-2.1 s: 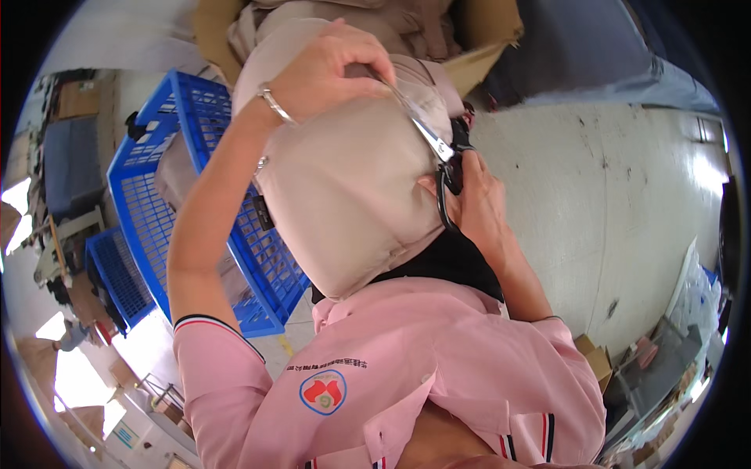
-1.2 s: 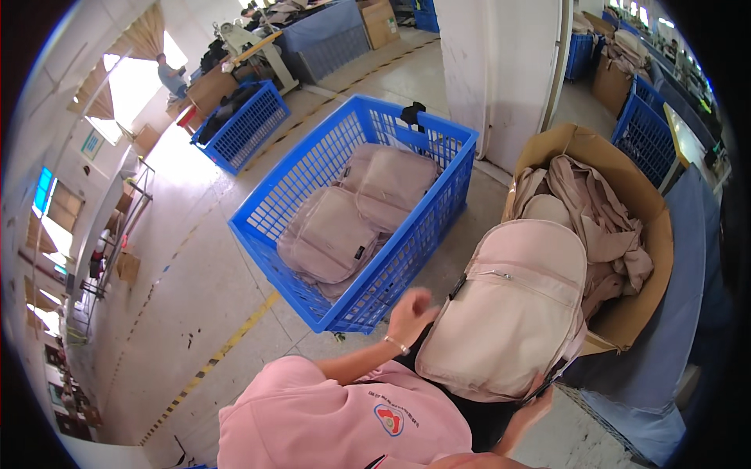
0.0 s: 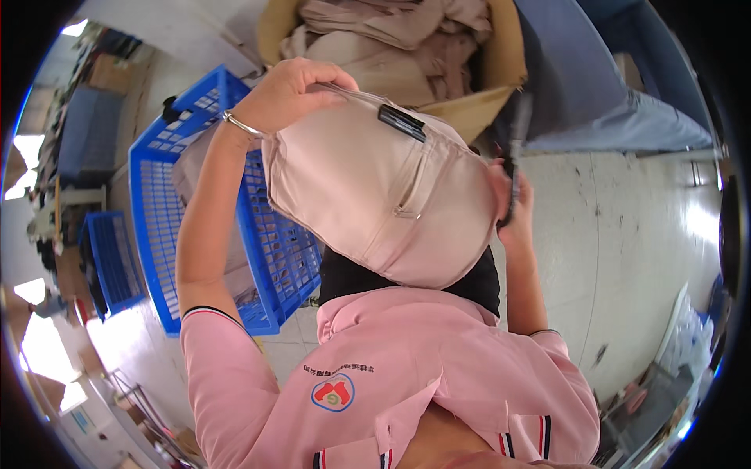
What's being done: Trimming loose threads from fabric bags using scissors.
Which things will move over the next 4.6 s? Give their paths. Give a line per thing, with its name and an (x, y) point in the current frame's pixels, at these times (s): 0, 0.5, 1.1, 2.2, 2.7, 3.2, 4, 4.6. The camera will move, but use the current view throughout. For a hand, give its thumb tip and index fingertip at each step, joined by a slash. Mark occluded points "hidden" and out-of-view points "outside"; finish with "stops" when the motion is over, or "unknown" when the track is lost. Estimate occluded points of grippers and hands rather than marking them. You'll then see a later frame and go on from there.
black-handled scissors: (512, 162) (501, 167) (462, 140) (480, 185) (475, 178) (470, 182) (464, 188) (505, 162)
beige fabric bag: (378, 188) (388, 188) (391, 182) (154, 145) (174, 245) (231, 245) stops
beige fabric bag: (375, 68) (375, 68) (375, 68) (375, 68) (375, 68) (375, 68) (376, 72) (298, 23)
left hand: (345, 105)/(353, 96) (365, 89)/(366, 85) (360, 91)/(361, 85) (94, 245)/(94, 237) (138, 310)/(138, 306) (275, 103)/(274, 94) (335, 42)/(326, 41) (113, 37)/(128, 24)
right hand: (501, 168)/(491, 165) (485, 182)/(504, 180) (465, 165)/(488, 147) (468, 189)/(477, 204) (464, 192)/(482, 196) (455, 195)/(475, 195) (449, 196)/(473, 193) (491, 160)/(482, 166)

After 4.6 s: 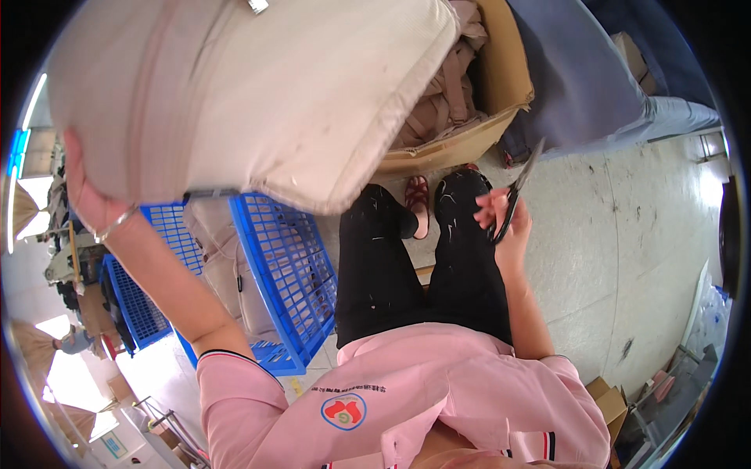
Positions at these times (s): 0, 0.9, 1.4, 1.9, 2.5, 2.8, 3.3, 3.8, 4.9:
black-handled scissors: (514, 193) (481, 219) (464, 201) (455, 198) (452, 194) (452, 192) (459, 204) (564, 192) (513, 191)
beige fabric bag: (258, 88) (364, 206) (359, 204) (358, 205) (359, 204) (359, 203) (351, 199) (222, 301) (383, 228)
left hand: (75, 141)/(89, 115) (289, 240)/(285, 236) (300, 246)/(303, 243) (301, 244)/(302, 240) (301, 244)/(303, 240) (301, 251)/(299, 250) (293, 265)/(295, 258) (139, 355)/(133, 333) (343, 112)/(334, 106)
right hand: (498, 195)/(490, 201) (465, 240)/(482, 236) (452, 226)/(481, 214) (442, 223)/(474, 218) (442, 218)/(472, 214) (446, 214)/(473, 213) (439, 217)/(457, 226) (547, 195)/(539, 188) (493, 220)/(510, 203)

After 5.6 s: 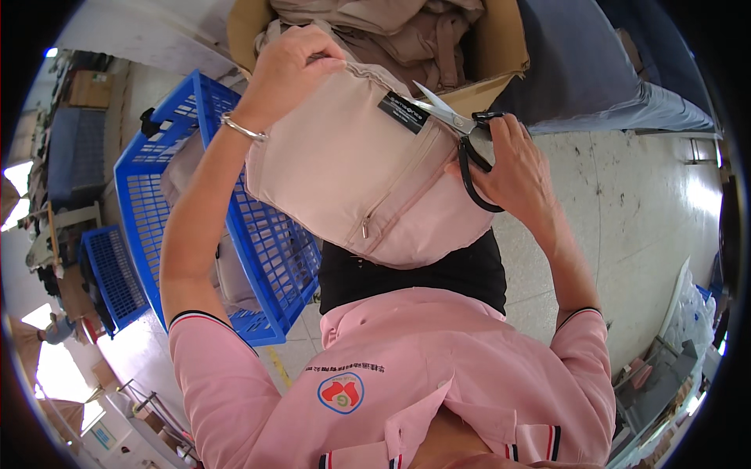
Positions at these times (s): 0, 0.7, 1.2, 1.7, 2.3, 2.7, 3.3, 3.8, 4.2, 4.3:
black-handled scissors: (468, 129) (447, 124) (490, 138) (465, 141) (480, 173) (471, 178) (468, 184) (473, 176) (503, 185) (483, 185)
beige fabric bag: (364, 170) (351, 169) (352, 162) (252, 191) (155, 290) (193, 253) stops
beige fabric bag: hidden hidden (349, 3) (349, 3) (349, 3) (349, 3) (362, 2) outside (336, 113) (352, 170)
left hand: (336, 64)/(332, 59) (330, 68)/(329, 65) (282, 194)/(263, 185) (199, 233)/(203, 215) (177, 293)/(182, 286) (230, 112)/(235, 106) (341, 27)/(345, 4) outside (218, 115)/(227, 112) (271, 159)/(278, 159)
right hand: (456, 163)/(494, 138) (449, 156)/(479, 142) (474, 154)/(491, 165) (463, 156)/(450, 172) (466, 177)/(464, 189) (460, 194)/(477, 191) (452, 197)/(475, 188) (457, 195)/(475, 192) (488, 185)/(481, 197) (474, 188)/(467, 199)

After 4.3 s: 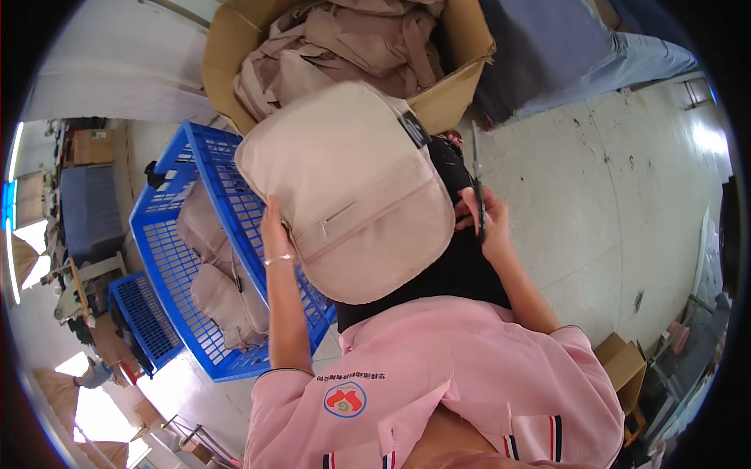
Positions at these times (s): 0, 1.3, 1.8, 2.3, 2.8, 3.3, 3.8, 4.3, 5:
black-handled scissors: (478, 185) (434, 152) (433, 146) (487, 161) (509, 137) (464, 124) (446, 117) (441, 126) (439, 131)
beige fabric bag: (346, 193) (360, 184) (358, 184) (266, 180) (337, 199) (358, 180) (365, 173) (366, 170) (370, 163)
left hand: (271, 194)/(279, 192) (319, 219)/(311, 203) (325, 255)/(322, 247) (244, 315)/(222, 298) (281, 116)/(285, 108) (359, 94)/(358, 89) (350, 99)/(349, 97) (351, 101)/(352, 97) (345, 114)/(340, 110)
right hand: (467, 190)/(464, 201) (429, 184)/(464, 175) (426, 178)/(462, 170) (474, 170)/(476, 186) (492, 149)/(494, 157) (462, 154)/(483, 127) (450, 149)/(467, 113) (445, 157)/(466, 128) (448, 162)/(465, 122)

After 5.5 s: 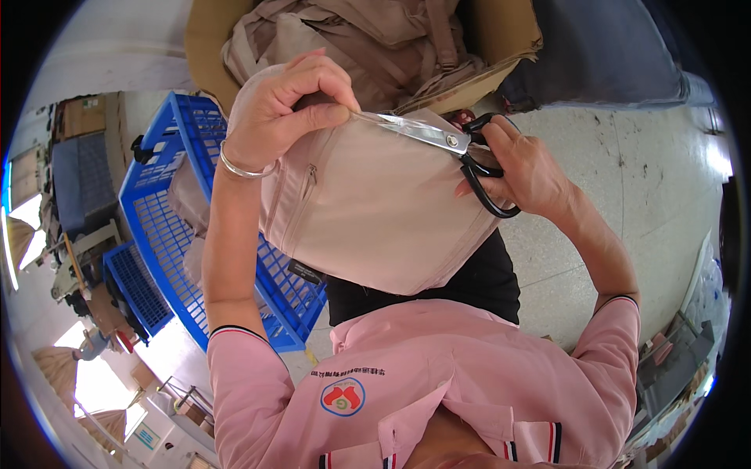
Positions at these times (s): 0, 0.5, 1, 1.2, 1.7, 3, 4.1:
black-handled scissors: (462, 144) (485, 143) (501, 167) (496, 167) (506, 171) (507, 176) (494, 195)
beige fabric bag: (370, 193) (321, 214) (167, 219) (155, 276) (136, 278) hidden (188, 232)
beige fabric bag: hidden hidden (309, 53) (309, 53) (309, 53) outside (349, 166)
left hand: (345, 114)/(338, 111) (317, 125)/(313, 124) (100, 334)/(94, 325) (111, 363)/(106, 357) (111, 321)/(111, 324) outside (277, 211)/(279, 199)
right hand: (462, 190)/(489, 146) (473, 181)/(499, 135) (487, 185)/(492, 181) (480, 187)/(493, 183) (491, 189)/(513, 188) (485, 193)/(511, 193) (458, 194)/(498, 180)

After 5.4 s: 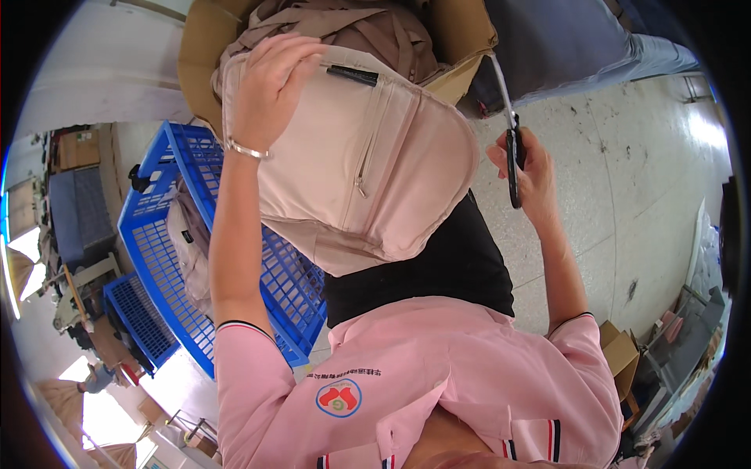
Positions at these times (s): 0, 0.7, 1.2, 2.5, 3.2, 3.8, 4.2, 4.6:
black-handled scissors: (513, 131) (467, 113) (457, 105) (430, 90) (492, 124) (485, 195) (594, 165) (497, 109)
beige fabric bag: (352, 158) (358, 151) (357, 152) (344, 157) (364, 169) (293, 214) (228, 310) (352, 176)
left hand: (305, 57)/(308, 46) (325, 78)/(325, 78) (278, 112)/(265, 99) (338, 250)/(323, 234) (341, 217)/(335, 215) (229, 246)/(226, 233) (184, 314)/(184, 307) (321, 89)/(324, 84)
right hand: (490, 151)/(507, 148) (464, 155)/(489, 124) (451, 140)/(481, 116) (428, 123)/(461, 102) (469, 147)/(476, 144) (468, 200)/(468, 199) (553, 153)/(551, 140) (477, 113)/(491, 89)

